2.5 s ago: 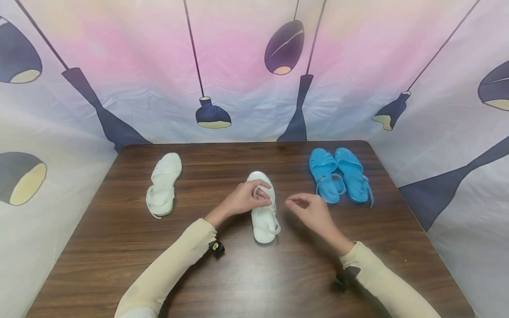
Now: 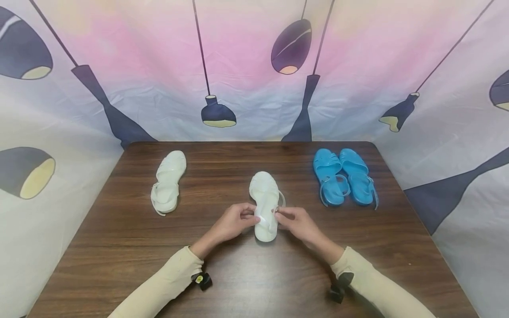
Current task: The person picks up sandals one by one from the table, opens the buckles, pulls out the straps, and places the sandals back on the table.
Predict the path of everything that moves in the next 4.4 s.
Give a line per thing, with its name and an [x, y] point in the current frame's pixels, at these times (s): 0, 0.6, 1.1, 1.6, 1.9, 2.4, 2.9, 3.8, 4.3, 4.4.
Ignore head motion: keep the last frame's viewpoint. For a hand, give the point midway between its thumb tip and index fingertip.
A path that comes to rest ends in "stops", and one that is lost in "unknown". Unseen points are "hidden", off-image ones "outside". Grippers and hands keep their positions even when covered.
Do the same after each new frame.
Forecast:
white sandal: [266, 207] [265, 200] [260, 191] [241, 181] [226, 178] [206, 174] [193, 179] [193, 182] stops
left hand: [254, 216] [252, 211] [246, 201] [231, 190] [213, 182] [166, 170] [151, 178] [151, 184] stops
right hand: [268, 213] [267, 208] [263, 199] [247, 187] [235, 180] [215, 176] [201, 181] [201, 186] [197, 186] [197, 186]

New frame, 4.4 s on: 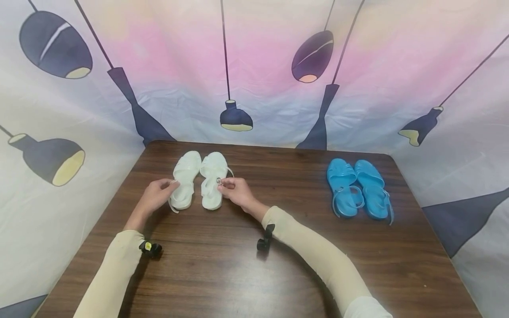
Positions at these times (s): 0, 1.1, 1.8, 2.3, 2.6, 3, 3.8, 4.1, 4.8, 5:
white sandal: [185, 180] [178, 178] [210, 169] [240, 175] [256, 183] [269, 195] [279, 210] stops
left hand: [168, 182] [158, 175] [191, 169] [223, 177] [241, 186] [254, 198] [266, 212] [265, 217] [255, 222] [253, 223]
right hand: [211, 186] [222, 174] [214, 172] [236, 178] [251, 191] [266, 202] [278, 214] [277, 217] [260, 214] [258, 218]

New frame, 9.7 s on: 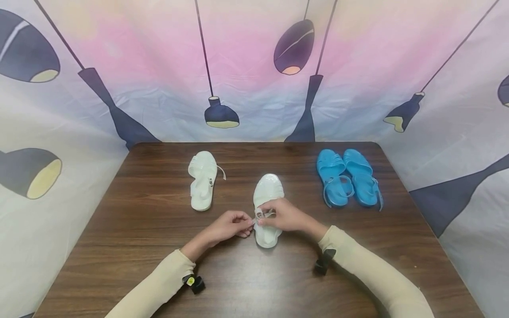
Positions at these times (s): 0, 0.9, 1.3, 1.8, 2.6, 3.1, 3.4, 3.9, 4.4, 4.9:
left hand: [246, 226] [246, 224] [248, 223] [247, 223] [247, 221] [247, 220] [247, 219] [248, 218] [254, 211] [252, 209]

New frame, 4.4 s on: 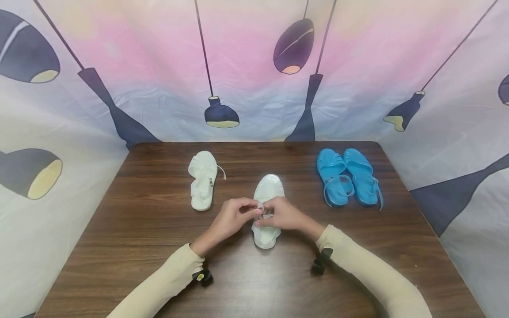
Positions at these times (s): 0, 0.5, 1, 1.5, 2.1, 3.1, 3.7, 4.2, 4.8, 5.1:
left hand: [254, 211] [252, 209] [248, 205] [233, 216] [248, 216] [257, 222] [253, 222] stops
right hand: [251, 224] [252, 225] [251, 224] [256, 218] [259, 216] [257, 221] [266, 216] [256, 218] [269, 215] [266, 210]

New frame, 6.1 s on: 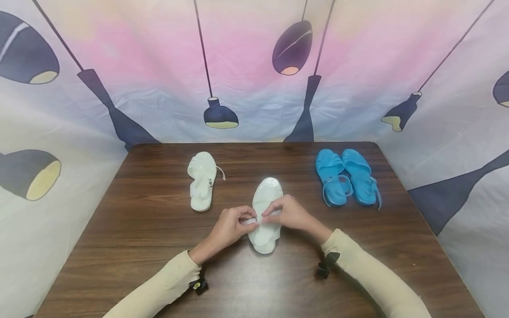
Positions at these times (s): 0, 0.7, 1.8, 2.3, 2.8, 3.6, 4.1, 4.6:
white sandal: [266, 216] [266, 216] [265, 217] [265, 217] [265, 216] [265, 217] [265, 213] [256, 195]
left hand: [251, 223] [251, 223] [249, 222] [250, 221] [249, 221] [252, 226] [251, 220] [241, 204]
right hand: [257, 219] [260, 218] [273, 206] [253, 204] [272, 205] [267, 229] [267, 223] [259, 206]

